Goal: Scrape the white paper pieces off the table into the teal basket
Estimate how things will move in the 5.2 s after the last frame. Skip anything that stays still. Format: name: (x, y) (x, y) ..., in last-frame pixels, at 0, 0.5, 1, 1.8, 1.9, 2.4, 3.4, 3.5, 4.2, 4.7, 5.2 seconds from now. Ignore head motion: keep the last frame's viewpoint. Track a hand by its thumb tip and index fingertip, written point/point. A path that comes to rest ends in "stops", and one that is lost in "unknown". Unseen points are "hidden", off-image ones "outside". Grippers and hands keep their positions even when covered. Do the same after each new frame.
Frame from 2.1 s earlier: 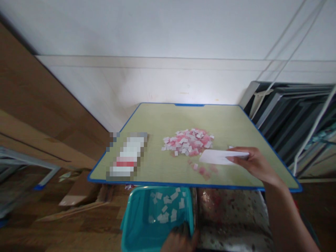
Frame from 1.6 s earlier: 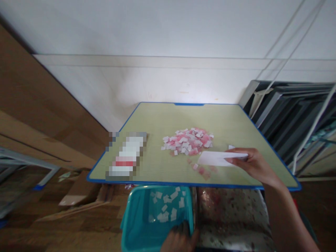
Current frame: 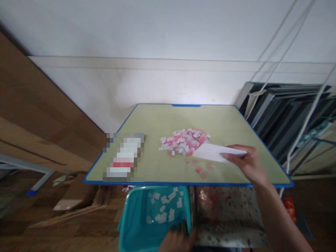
white plastic scraper: (216, 153) (197, 153) (208, 155) (209, 158) (211, 160) (218, 166) (245, 176) (249, 176) (249, 180) (234, 212) (248, 185)
small bunch of pink pieces: (202, 168) (202, 168) (208, 172) (210, 175) (211, 177) (211, 188) hidden hidden hidden hidden hidden
right hand: (225, 156)/(223, 153) (203, 155)/(199, 152) (216, 156)/(212, 153) (216, 157)/(215, 157) (217, 159)/(217, 159) (224, 166)/(223, 165) (253, 180)/(247, 176) (255, 180)/(249, 176) (257, 187)/(251, 183) (251, 233)/(237, 225) (255, 194)/(249, 187)

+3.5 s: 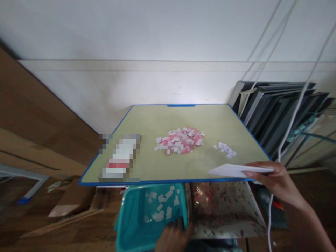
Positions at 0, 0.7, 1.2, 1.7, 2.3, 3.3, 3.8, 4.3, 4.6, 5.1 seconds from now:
white plastic scraper: (239, 170) (239, 173) (225, 204) (239, 179) (246, 150) (237, 153) (223, 163) (230, 163) (236, 161) (227, 171)
right hand: (244, 173)/(239, 170) (247, 179)/(242, 176) (241, 222)/(228, 216) (245, 186)/(239, 180) (254, 152)/(254, 149) (244, 154)/(242, 150) (229, 162)/(226, 160) (236, 167)/(230, 164) (242, 167)/(237, 163) (235, 174)/(230, 170)

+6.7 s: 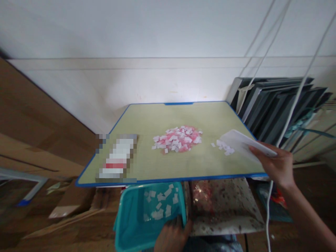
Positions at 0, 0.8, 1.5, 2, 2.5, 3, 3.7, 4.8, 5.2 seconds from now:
white plastic scraper: (244, 146) (211, 157) (200, 160) (159, 163) (199, 166) (171, 166) (154, 167) (208, 144) (224, 138)
teal plastic basket: (150, 215) (150, 215) (152, 216) (153, 215) (154, 215) (154, 215) (154, 213) (153, 212) (154, 206)
small bunch of white paper pieces: (224, 147) (203, 163) (189, 165) (153, 169) (153, 169) (151, 170) (150, 182) (160, 199) (160, 199)
left hand: (179, 233)/(190, 219) (180, 233)/(191, 218) (181, 232)/(191, 219) (183, 232)/(192, 216) (187, 232)/(192, 220) (187, 231)/(193, 217) (188, 230)/(193, 217) (185, 225)/(189, 216) (183, 225)/(189, 215)
right hand: (249, 151)/(248, 146) (215, 161)/(208, 157) (205, 163)/(200, 162) (165, 163)/(159, 163) (204, 168)/(200, 168) (177, 165)/(174, 166) (158, 165)/(157, 169) unknown

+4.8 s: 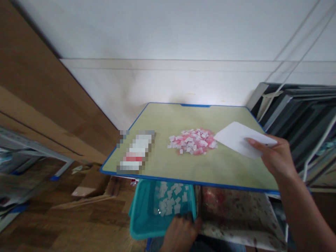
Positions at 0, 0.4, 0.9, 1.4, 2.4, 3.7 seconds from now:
white plastic scraper: (227, 150) (245, 145) (220, 149) (229, 156) (239, 171) (235, 149)
few pink pieces: hidden hidden (200, 152) (206, 161) (221, 186) hidden
left hand: (194, 229)/(198, 221) (192, 229)/(199, 220) (191, 233)/(198, 227) (192, 236)/(197, 229) (193, 237)/(199, 228) (192, 235)/(199, 224)

